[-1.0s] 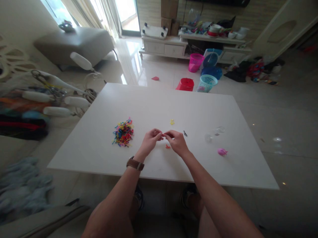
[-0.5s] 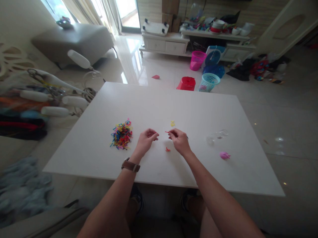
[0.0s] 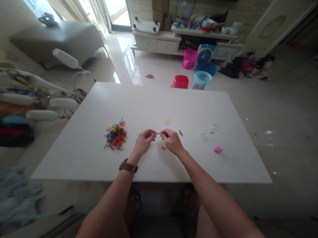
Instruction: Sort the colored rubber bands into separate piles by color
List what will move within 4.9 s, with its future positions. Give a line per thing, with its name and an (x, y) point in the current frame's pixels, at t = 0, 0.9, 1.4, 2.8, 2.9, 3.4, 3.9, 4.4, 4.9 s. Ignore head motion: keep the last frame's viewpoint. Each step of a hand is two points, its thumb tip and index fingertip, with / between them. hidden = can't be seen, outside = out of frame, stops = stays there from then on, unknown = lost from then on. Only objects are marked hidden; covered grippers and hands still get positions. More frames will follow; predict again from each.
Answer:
red rubber band: (158, 134) (164, 145) stops
left hand: (158, 134)/(157, 135) (157, 135)/(155, 134) (159, 136)/(158, 137) (119, 140)/(117, 138) (121, 141)/(119, 139) (117, 139)/(119, 137) (115, 141)/(118, 139) (124, 141)/(127, 140) (153, 138)/(153, 138)
right hand: (161, 134)/(160, 137) (167, 145)/(165, 146) (162, 139)/(161, 136) (165, 144)/(163, 144) (165, 144)/(163, 143) (166, 143)/(164, 143) (164, 143)/(163, 144) (165, 143)/(163, 144) (159, 140)/(157, 137)

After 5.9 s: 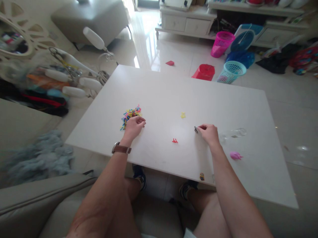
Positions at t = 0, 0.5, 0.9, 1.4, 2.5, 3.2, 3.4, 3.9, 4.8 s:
red rubber band: hidden hidden hidden hidden (171, 132) (174, 140) stops
left hand: (145, 123)/(146, 122) (135, 128)/(136, 126) (136, 128)/(137, 127) (137, 123)/(137, 124) (171, 134)/(170, 131) (170, 137)/(169, 134) (170, 138)/(170, 136) (173, 140)/(176, 140) (134, 132)/(136, 132)
right hand: (198, 128)/(198, 128) (197, 127)/(197, 127) (197, 127)/(196, 127) (196, 126)/(195, 127) (172, 133)/(171, 134) (176, 140)/(174, 141) (180, 138)/(177, 137) (179, 137)/(178, 137) (179, 134)/(177, 135)

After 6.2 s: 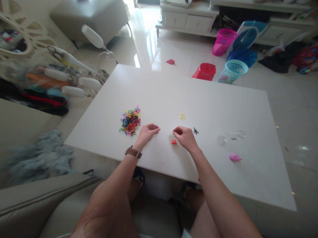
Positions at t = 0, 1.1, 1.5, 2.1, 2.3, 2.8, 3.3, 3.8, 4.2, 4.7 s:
yellow rubber band: (173, 133) (184, 128) (183, 116) (182, 116) (182, 116) (182, 116) (182, 116) hidden hidden hidden
pink rubber band: hidden hidden hidden hidden hidden hidden (145, 123) (165, 128) (161, 124) (169, 129)
left hand: (162, 129)/(159, 129) (152, 125)/(155, 122) (131, 120)/(134, 117) (133, 134)/(133, 132) (132, 131)/(132, 130) (132, 125)/(131, 122) (145, 124)/(142, 120) (164, 128)/(162, 124) (162, 126)/(159, 123) (168, 129)/(167, 127)
right hand: (174, 132)/(172, 134) (184, 127)/(184, 129) (184, 115)/(184, 115) (175, 136)/(174, 131) (176, 132)/(175, 127) (177, 132)/(174, 130) (170, 133)/(169, 133) (169, 130)/(166, 131) (172, 128)/(171, 128) (169, 129)/(168, 130)

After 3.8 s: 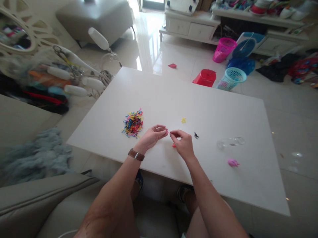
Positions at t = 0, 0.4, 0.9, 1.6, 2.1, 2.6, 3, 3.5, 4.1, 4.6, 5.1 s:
pink rubber band: (167, 132) (164, 128) (171, 133) (161, 128) (155, 130) (155, 130) (155, 130) hidden hidden hidden hidden
red rubber band: hidden hidden hidden hidden hidden hidden (148, 120) (170, 132) (173, 131) (179, 129) (177, 144)
yellow rubber band: hidden hidden hidden hidden hidden hidden (148, 122) (170, 131) stops
left hand: (166, 132)/(164, 128) (165, 130)/(161, 127) (171, 133)/(169, 131) (161, 129)/(162, 127) (140, 127)/(141, 124) (140, 125)/(142, 124) (149, 121)/(146, 121) (169, 132)/(169, 130) stops
right hand: (171, 134)/(168, 135) (174, 132)/(173, 132) (172, 133)/(170, 134) (176, 135)/(175, 134) (177, 135)/(176, 135) (176, 136)/(174, 136) (176, 135)/(174, 136) (173, 132)/(172, 128) (175, 131)/(173, 132) (180, 133)/(178, 133) (182, 145)/(178, 146)

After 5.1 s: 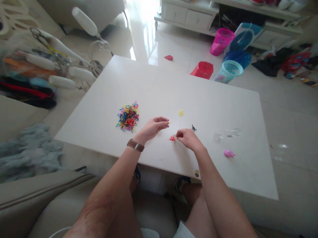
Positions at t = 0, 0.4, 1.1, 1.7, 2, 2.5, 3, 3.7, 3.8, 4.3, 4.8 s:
yellow rubber band: (169, 123) (168, 122) (179, 123) (182, 114) (181, 113) (181, 113) (181, 113) hidden hidden hidden hidden
pink rubber band: hidden hidden hidden hidden hidden (170, 128) (165, 122) (154, 122) (154, 122) (156, 122) hidden
left hand: (169, 123)/(168, 122) (169, 123)/(167, 121) (173, 127)/(172, 124) (170, 120)/(168, 119) (169, 121)/(169, 118) (173, 132)/(173, 127) (165, 122)/(164, 122) (155, 122)/(155, 122) (153, 124)/(154, 122) (149, 125)/(150, 124) (159, 116)/(163, 118)
right hand: (179, 138)/(176, 139) (174, 141)/(174, 142) (179, 122)/(178, 123) (183, 114)/(183, 114) (181, 112)/(182, 112) (170, 129)/(170, 130) (171, 122)/(173, 120) (177, 122)/(176, 124) stops

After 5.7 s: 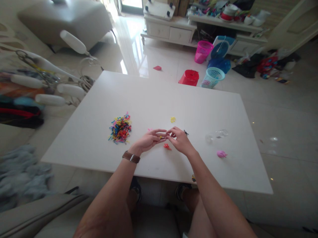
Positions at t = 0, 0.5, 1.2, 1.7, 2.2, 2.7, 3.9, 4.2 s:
black rubber band: (166, 135) (175, 130) (182, 131) (186, 132) stops
yellow rubber band: (160, 138) (159, 136) (159, 134) (165, 135) (163, 133) (168, 133) hidden hidden
left hand: (162, 140)/(166, 132) (161, 139)/(164, 132) (158, 128)/(163, 127) (163, 132)/(167, 131) (164, 133)/(164, 133) (159, 132)/(159, 131) (118, 134)/(118, 129) (119, 135)/(119, 133)
right hand: (168, 136)/(165, 136) (178, 131)/(176, 132) (177, 129)/(177, 129) (165, 137)/(164, 139) (163, 133)/(164, 136) (168, 135)/(168, 137) (167, 146)/(165, 147) (166, 144)/(164, 144)

